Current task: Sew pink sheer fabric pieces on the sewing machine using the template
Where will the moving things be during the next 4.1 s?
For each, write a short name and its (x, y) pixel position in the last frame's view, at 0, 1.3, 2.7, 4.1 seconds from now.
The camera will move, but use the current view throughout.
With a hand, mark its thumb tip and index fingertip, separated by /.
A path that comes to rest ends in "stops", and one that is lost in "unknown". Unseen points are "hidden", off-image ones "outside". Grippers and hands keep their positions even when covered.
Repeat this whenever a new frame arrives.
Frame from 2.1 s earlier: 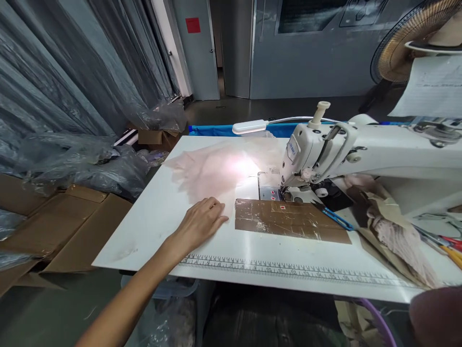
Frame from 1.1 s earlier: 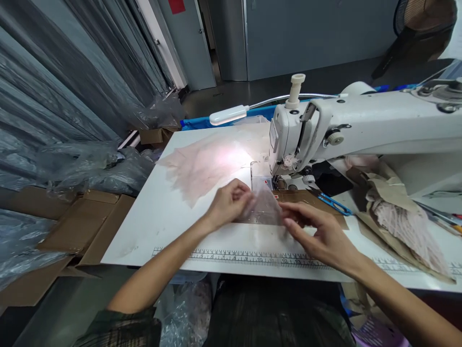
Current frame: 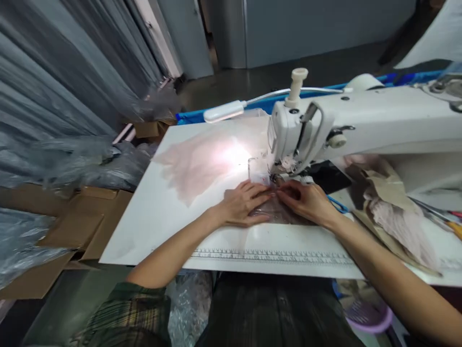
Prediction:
left hand: (269, 220)/(274, 200) (264, 211)/(266, 210) (272, 217)/(269, 214) (266, 201)/(267, 191)
right hand: (279, 196)/(280, 197) (281, 197)/(273, 193) (285, 201)/(270, 192) (286, 211)/(271, 206)

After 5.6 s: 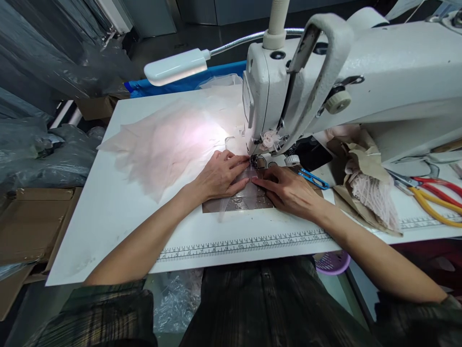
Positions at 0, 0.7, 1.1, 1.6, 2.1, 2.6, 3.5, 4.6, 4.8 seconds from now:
pink sheer fabric piece: (242, 191) (241, 190) (241, 190) (241, 189) (239, 181) (244, 174) (244, 174) (243, 167) (242, 164)
left hand: (248, 181)/(250, 167) (250, 181)/(250, 167) (251, 184)/(250, 179) (251, 183)/(251, 173) (249, 177)/(246, 165) (250, 196)/(254, 192) (253, 198)/(254, 195) (250, 198)/(251, 186) (251, 197)/(253, 183)
right hand: (266, 189)/(253, 182) (264, 189)/(252, 183) (267, 189)/(253, 182) (266, 187)/(253, 177) (276, 175)/(266, 167) (279, 173)/(271, 176) (267, 184)/(254, 176) (265, 185)/(253, 173) (264, 184)/(253, 171)

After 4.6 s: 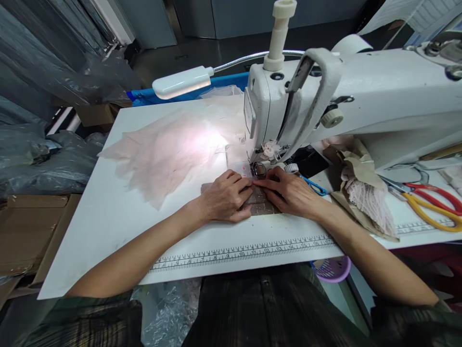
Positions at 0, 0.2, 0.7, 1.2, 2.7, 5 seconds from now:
pink sheer fabric piece: (244, 173) (243, 171) (241, 165) (240, 162) (233, 150) (232, 136)
pile of pink sheer fabric: (163, 154) (163, 154) (163, 154) (163, 154) (163, 154) (174, 160)
left hand: (251, 205)/(252, 193) (252, 203)/(254, 189) (250, 198)/(252, 183) (249, 196)/(250, 178) (244, 180)/(243, 168) (144, 145)/(139, 144)
right hand: (265, 191)/(253, 180) (264, 190)/(253, 178) (265, 191)/(254, 180) (263, 188)/(255, 178) (278, 177)/(278, 178) (190, 241)/(187, 220)

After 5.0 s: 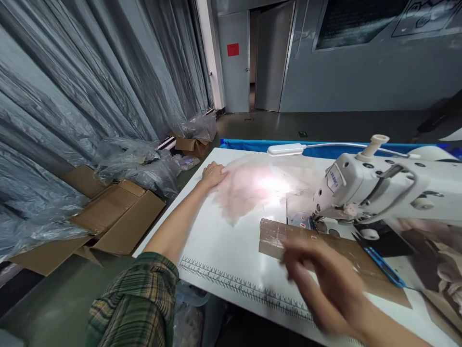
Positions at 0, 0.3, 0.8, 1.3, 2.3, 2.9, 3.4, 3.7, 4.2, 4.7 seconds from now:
pink sheer fabric piece: hidden hidden hidden hidden (295, 256) (299, 265) (318, 266) (314, 260) (317, 261) (319, 274)
pile of pink sheer fabric: (245, 189) (237, 196) (234, 197) (246, 198) (247, 200) (247, 200) (242, 195) (230, 192) stops
left hand: (228, 173)/(223, 171) (219, 185)/(215, 184) (219, 170)/(219, 176) (224, 186)/(217, 180) (323, 293)/(318, 292) (274, 251)/(282, 233) (253, 184)/(254, 178) (281, 209)/(283, 197) (313, 232)/(303, 231) (323, 250)/(316, 248)
right hand: (278, 253)/(269, 237) (257, 202)/(256, 196) (252, 206)/(252, 202) (279, 215)/(279, 200) (313, 307)/(313, 246) (347, 305)/(332, 302) (325, 240)/(319, 245) (316, 228)/(310, 231) (342, 240)/(335, 239) (334, 276)/(310, 264)

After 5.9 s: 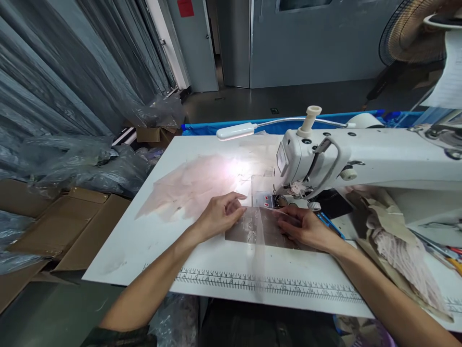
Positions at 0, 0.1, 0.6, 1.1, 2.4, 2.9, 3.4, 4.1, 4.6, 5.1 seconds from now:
pink sheer fabric piece: (258, 236) (259, 237) (244, 238) (227, 234) (249, 236) (264, 241) (265, 241) (301, 254) (298, 234) (295, 231)
pile of pink sheer fabric: (191, 186) (191, 186) (196, 185) (195, 171) (188, 186) stops
left hand: (246, 211)/(248, 203) (249, 217)/(252, 208) (224, 204)/(211, 181) (195, 170)/(196, 161) (238, 200)/(238, 204) (279, 269)/(281, 258) (252, 232)/(251, 232) (276, 227)/(274, 220) (263, 228)/(270, 231) (264, 244)/(276, 234)
right hand: (277, 224)/(271, 218) (276, 228)/(269, 217) (260, 277)/(248, 254) (223, 247)/(224, 234) (276, 235)/(266, 229) (281, 222)/(275, 212) (279, 237)/(276, 235) (316, 253)/(315, 251) (299, 217)/(303, 227) unknown

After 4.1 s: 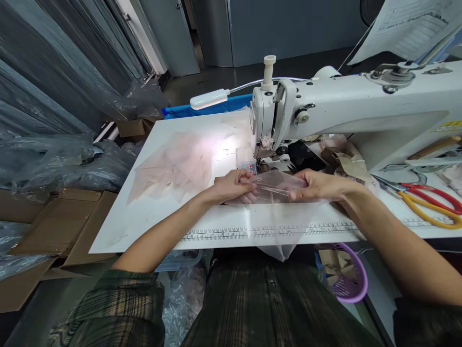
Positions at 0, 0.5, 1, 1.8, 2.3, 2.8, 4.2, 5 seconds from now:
pink sheer fabric piece: (278, 204) (274, 188) (273, 188) (230, 195) (232, 194) (245, 182) stops
left hand: (257, 187)/(256, 183) (245, 188)/(251, 191) (248, 203)/(258, 194) (219, 155)/(223, 165) (237, 170)/(234, 165) unknown
right hand: (286, 197)/(289, 200) (273, 172)/(278, 182) unknown

